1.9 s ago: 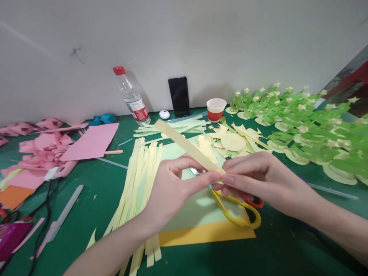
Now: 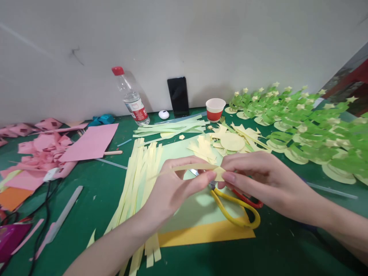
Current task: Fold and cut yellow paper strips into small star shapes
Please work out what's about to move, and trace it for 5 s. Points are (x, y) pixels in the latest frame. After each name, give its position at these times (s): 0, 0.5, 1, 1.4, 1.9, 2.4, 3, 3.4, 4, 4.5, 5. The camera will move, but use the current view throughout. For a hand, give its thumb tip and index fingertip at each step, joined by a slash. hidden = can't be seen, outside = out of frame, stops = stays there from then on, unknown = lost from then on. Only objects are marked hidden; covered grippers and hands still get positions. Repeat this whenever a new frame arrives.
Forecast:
pale yellow paper strip: (198, 166) (260, 213) (260, 147) (259, 157) (249, 158) (247, 158) (239, 152) (234, 150) (201, 193) (210, 169) (200, 165)
left hand: (217, 173)/(221, 182) (217, 182)/(233, 182) (214, 170)/(217, 175) (221, 178)/(223, 178) (221, 170)/(218, 190) (220, 176)/(218, 206) (214, 176)/(207, 211) (211, 172)/(221, 204) (221, 182)/(207, 211) (218, 181)/(229, 192) (217, 170)/(222, 174)
right hand: (223, 176)/(242, 202) (224, 184)/(249, 203) (221, 175)/(223, 190) (220, 170)/(225, 185) (215, 180)/(225, 181) (214, 185)/(222, 189) (212, 186)/(223, 189) (220, 174)/(216, 194) (243, 197)/(217, 201) (226, 183)/(232, 191) (224, 173)/(220, 179)

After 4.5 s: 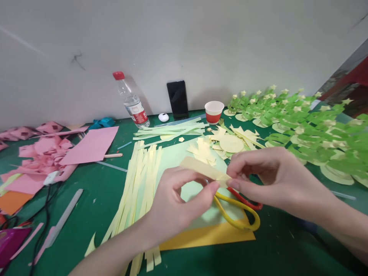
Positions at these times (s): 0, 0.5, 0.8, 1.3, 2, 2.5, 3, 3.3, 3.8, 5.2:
pale yellow paper strip: (208, 171) (199, 167) (200, 169) (202, 171) (256, 223) (228, 165) (226, 161) (229, 165) (215, 163) (211, 170)
left hand: (216, 183)/(227, 194) (215, 172)/(220, 177) (219, 176)/(226, 178) (216, 182)/(225, 188) (223, 195)/(233, 199) (221, 183)/(224, 194) (215, 173)/(230, 193) (217, 170)/(229, 179) (214, 163)/(216, 174) (215, 179)/(231, 182)
right hand: (224, 185)/(230, 193) (222, 175)/(218, 181) (222, 176)/(218, 184) (221, 183)/(235, 202) (224, 191)/(259, 211) (219, 180)/(229, 190) (216, 178)/(225, 180) (226, 169)/(226, 186) (262, 202)/(221, 193) (227, 180)/(251, 209)

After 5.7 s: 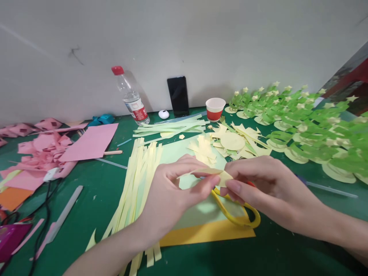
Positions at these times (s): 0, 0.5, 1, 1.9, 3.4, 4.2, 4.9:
pale yellow paper strip: (217, 175) (262, 218) (240, 165) (230, 163) (230, 193) (217, 174) (216, 175)
left hand: (217, 179)/(228, 184) (223, 188)/(244, 190) (215, 176)/(222, 187) (222, 176)/(222, 189) (224, 180)/(219, 215) (219, 176)/(222, 184) (223, 175)/(222, 179)
right hand: (223, 180)/(235, 206) (228, 189)/(261, 221) (222, 180)/(227, 189) (219, 179)/(228, 187) (234, 179)/(217, 193) (226, 179)/(230, 190) (223, 177)/(225, 188)

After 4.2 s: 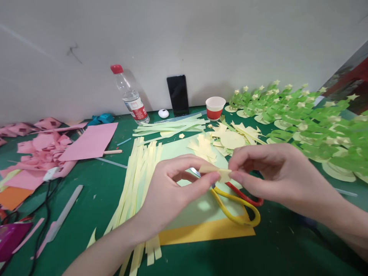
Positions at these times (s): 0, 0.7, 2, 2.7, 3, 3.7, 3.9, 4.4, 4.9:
pale yellow paper strip: (217, 172) (216, 174) (221, 178) (222, 191) (218, 183) (215, 181) (206, 176) (186, 173) (184, 166)
left hand: (219, 175)/(222, 183) (224, 173)/(223, 178) (218, 174)/(208, 182) (224, 191)/(212, 222) (221, 185)/(216, 216) (218, 186)/(211, 224) (212, 181)/(214, 219) (187, 172)/(199, 218) (185, 165)/(191, 202)
right hand: (226, 178)/(230, 188) (223, 176)/(226, 187) (218, 176)/(226, 198) (218, 191)/(224, 209) (214, 185)/(222, 199) (227, 177)/(226, 191) (229, 190)/(227, 189) (238, 201)/(217, 179) unknown

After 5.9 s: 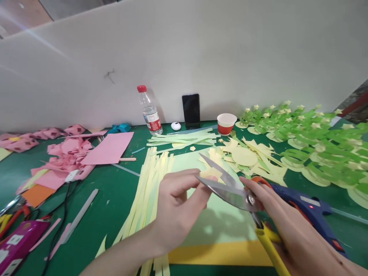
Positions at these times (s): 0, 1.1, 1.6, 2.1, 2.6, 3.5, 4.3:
scissors with yellow and red handles: (253, 205) (251, 204) (250, 203) (252, 203) (254, 204) (254, 205) (259, 201)
left hand: (210, 178)/(209, 211) (211, 179)/(207, 213) (210, 176)/(217, 208) (211, 180)/(224, 213) (212, 181)/(207, 223) (216, 184)/(232, 215) (218, 180)/(216, 225)
right hand: (269, 228)/(242, 181) (264, 219)/(238, 180) (265, 219)/(240, 178) (267, 221)/(244, 180) (265, 214)/(242, 178) (260, 212)/(240, 175) (254, 204)/(236, 185)

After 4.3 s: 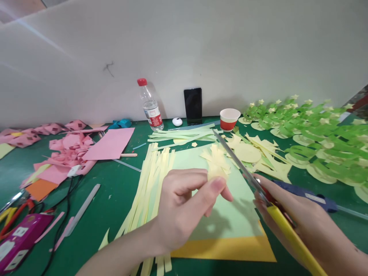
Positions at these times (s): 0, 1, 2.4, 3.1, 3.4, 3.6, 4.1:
pale yellow paper strip: (216, 176) (258, 212) (216, 168) (211, 170) (216, 179) stops
scissors with yellow and red handles: (265, 198) (248, 195) (237, 204) (266, 191) (264, 192) (265, 191) (268, 192)
left hand: (224, 176)/(221, 223) (260, 213)/(251, 246) (214, 172)/(216, 201) (208, 171)/(203, 203) (216, 176)/(200, 209) (216, 176)/(198, 209) (218, 176)/(206, 213)
right hand: (258, 201)/(240, 181) (262, 212)/(263, 224) (255, 218)/(232, 191) (279, 203)/(253, 160) (284, 211)/(251, 160) (284, 208)/(255, 158) (295, 209)/(254, 155)

